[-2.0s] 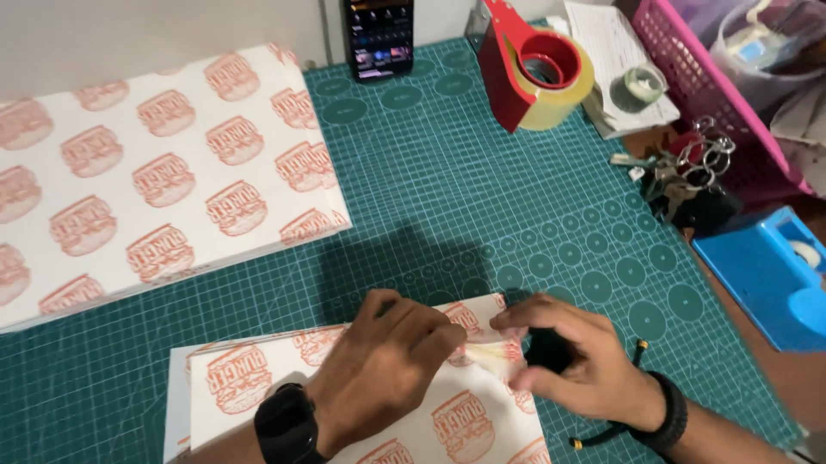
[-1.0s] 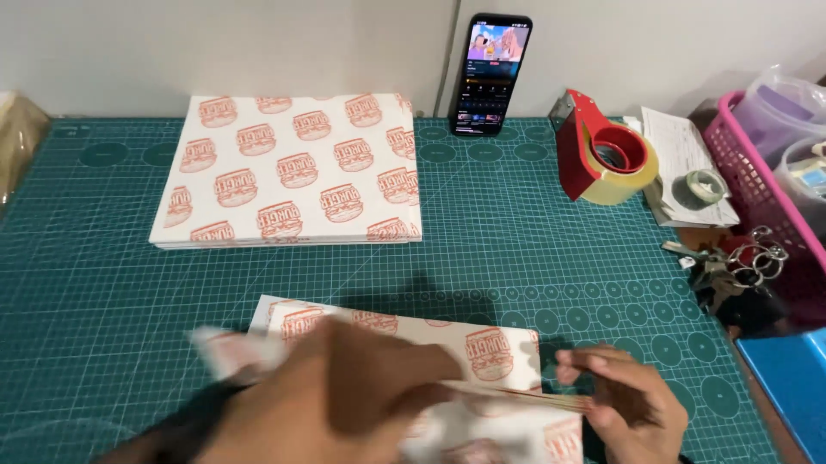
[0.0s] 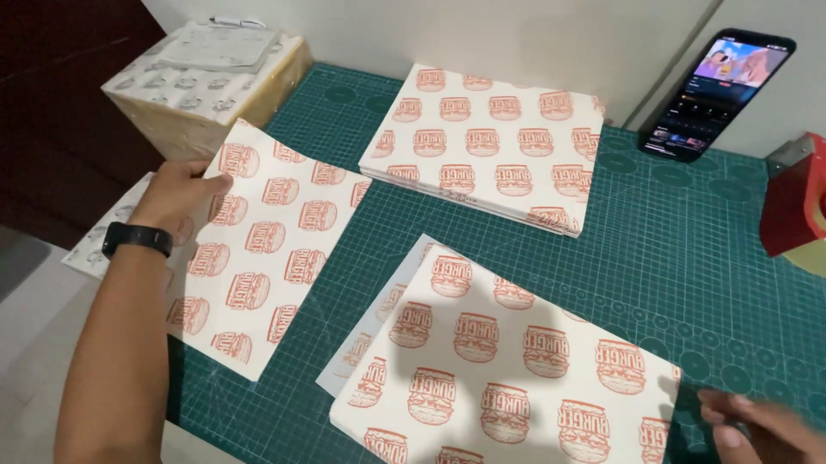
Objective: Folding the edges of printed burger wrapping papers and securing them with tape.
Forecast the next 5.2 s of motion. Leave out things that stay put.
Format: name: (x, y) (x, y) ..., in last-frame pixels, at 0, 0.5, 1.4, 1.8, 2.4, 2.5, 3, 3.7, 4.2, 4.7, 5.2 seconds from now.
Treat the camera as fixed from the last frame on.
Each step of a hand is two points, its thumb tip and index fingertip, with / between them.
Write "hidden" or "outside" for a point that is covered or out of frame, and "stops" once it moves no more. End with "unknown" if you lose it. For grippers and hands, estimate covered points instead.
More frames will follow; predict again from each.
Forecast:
burger-print wrapping paper sheets: (256, 247) (254, 259) (397, 210) stops
burger-print wrapping paper sheets: (503, 384) (503, 384) (503, 384) (493, 436) (478, 401) (479, 395) (473, 393) (475, 395) stops
left hand: (225, 182)/(229, 178) (251, 167)/(223, 136) (625, 331)/(619, 340) (622, 347)/(620, 347) (630, 348)/(624, 353) (632, 349)/(625, 353) (619, 350)/(626, 365) (630, 351)/(631, 364) (632, 347)/(634, 359) (624, 350)/(641, 367) (623, 349)/(633, 363)
right hand: (715, 425)/(727, 392) (696, 407)/(715, 385) (681, 398)/(713, 382) (697, 406)/(722, 400) (678, 397)/(690, 384) (685, 402)/(700, 390) (684, 396)/(688, 385) (682, 406)/(732, 393) (672, 395)/(711, 367) (695, 399)/(733, 381) (678, 399)/(710, 382)

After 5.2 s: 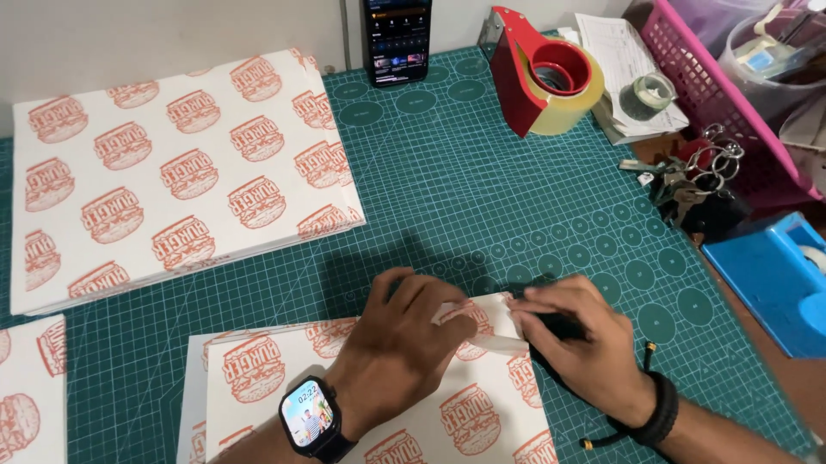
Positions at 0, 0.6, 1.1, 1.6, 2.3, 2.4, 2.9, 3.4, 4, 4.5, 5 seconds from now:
right hand: (516, 322)/(528, 294) (517, 322)/(537, 286) (528, 318)/(540, 291) (510, 316)/(514, 307) (521, 320)/(535, 289) (525, 325)/(543, 293) (512, 328)/(519, 311) (511, 321)/(518, 309) (514, 319)/(517, 307) (515, 325)/(516, 309) (521, 317)/(536, 284)

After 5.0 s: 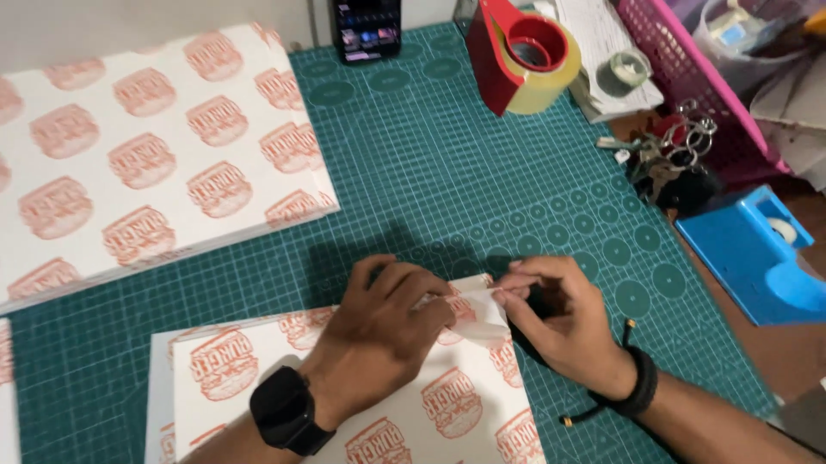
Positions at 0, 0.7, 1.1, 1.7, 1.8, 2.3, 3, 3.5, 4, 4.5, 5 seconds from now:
left hand: (441, 308)/(446, 319) (431, 301)/(442, 320) (436, 306)/(445, 308) (430, 313)/(455, 315) (429, 313)/(453, 315) (430, 311)/(457, 317) (430, 308)/(455, 317) (432, 307)/(457, 316) (431, 307)/(472, 307) (429, 308)/(452, 324) (432, 311)/(459, 315)
right hand: (500, 299)/(515, 265) (500, 316)/(520, 301) (498, 298)/(502, 280) (493, 310)/(503, 290) (497, 308)/(510, 288) (504, 300)/(519, 267) (500, 309)/(522, 275) (494, 318)/(521, 284) (515, 301)/(529, 283) (488, 306)/(500, 272) (507, 309)/(510, 297)

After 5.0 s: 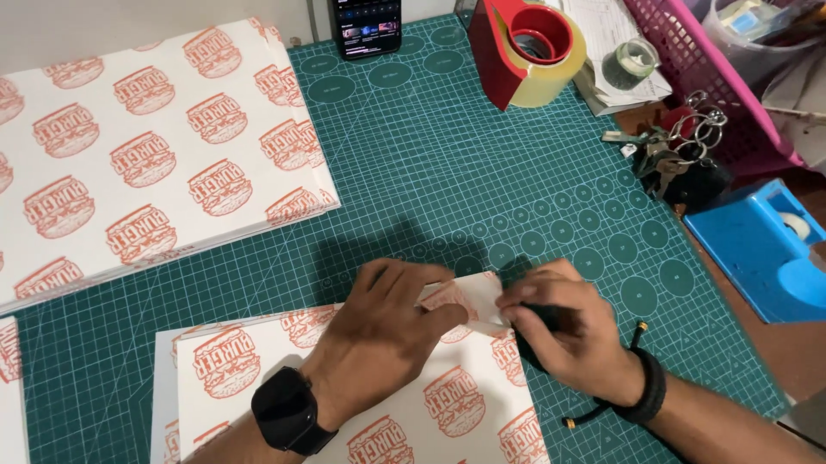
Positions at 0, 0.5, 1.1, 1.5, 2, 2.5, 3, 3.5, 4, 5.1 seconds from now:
right hand: (510, 308)/(513, 295) (496, 310)/(506, 282) (492, 303)/(500, 284) (490, 303)/(506, 276) (497, 306)/(516, 277) (501, 307)/(528, 272) (501, 311)/(528, 279) (491, 303)/(497, 289) (495, 297)/(506, 264) (500, 301)/(515, 259)

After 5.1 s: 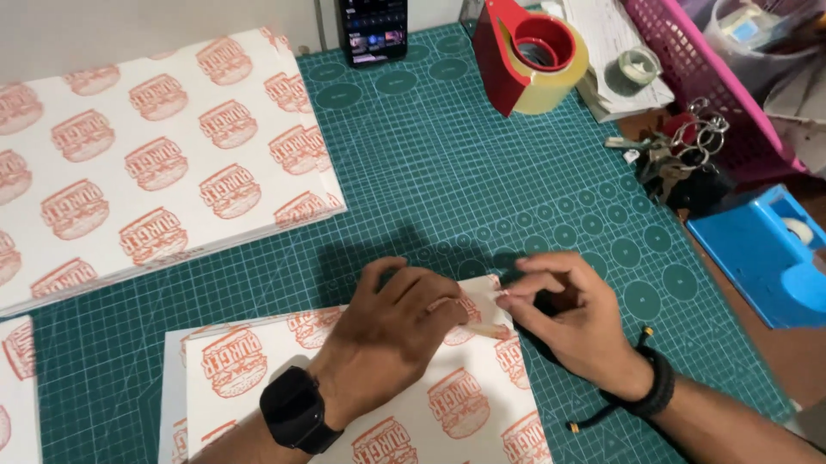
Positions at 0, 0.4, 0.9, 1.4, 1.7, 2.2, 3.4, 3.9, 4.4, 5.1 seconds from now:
left hand: (437, 306)/(454, 316) (440, 303)/(453, 319) (440, 310)/(455, 321) (440, 308)/(447, 329) (443, 307)/(451, 325) (443, 310)/(457, 321) (451, 322)/(463, 323) (446, 311)/(462, 321) stops
right hand: (504, 304)/(518, 263) (505, 303)/(526, 268) (499, 313)/(524, 278) (509, 295)/(515, 263) (503, 301)/(519, 264) (503, 303)/(521, 270) (499, 308)/(516, 287) (506, 312)/(523, 272) (504, 321)/(530, 283) (506, 316)/(524, 295)

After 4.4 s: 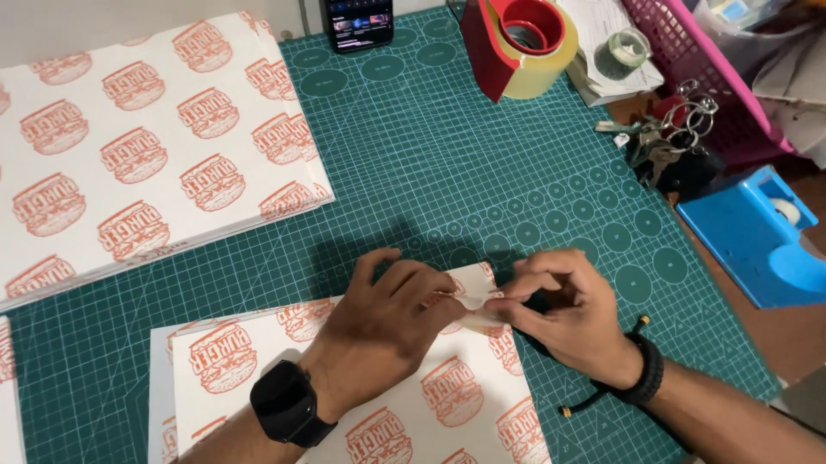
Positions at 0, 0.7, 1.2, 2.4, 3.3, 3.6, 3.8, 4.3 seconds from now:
right hand: (497, 307)/(521, 269) (498, 303)/(516, 281) (488, 290)/(495, 273) (493, 303)/(516, 255) (491, 303)/(515, 253) (491, 303)/(516, 255) (493, 304)/(517, 254) (514, 305)/(523, 274)

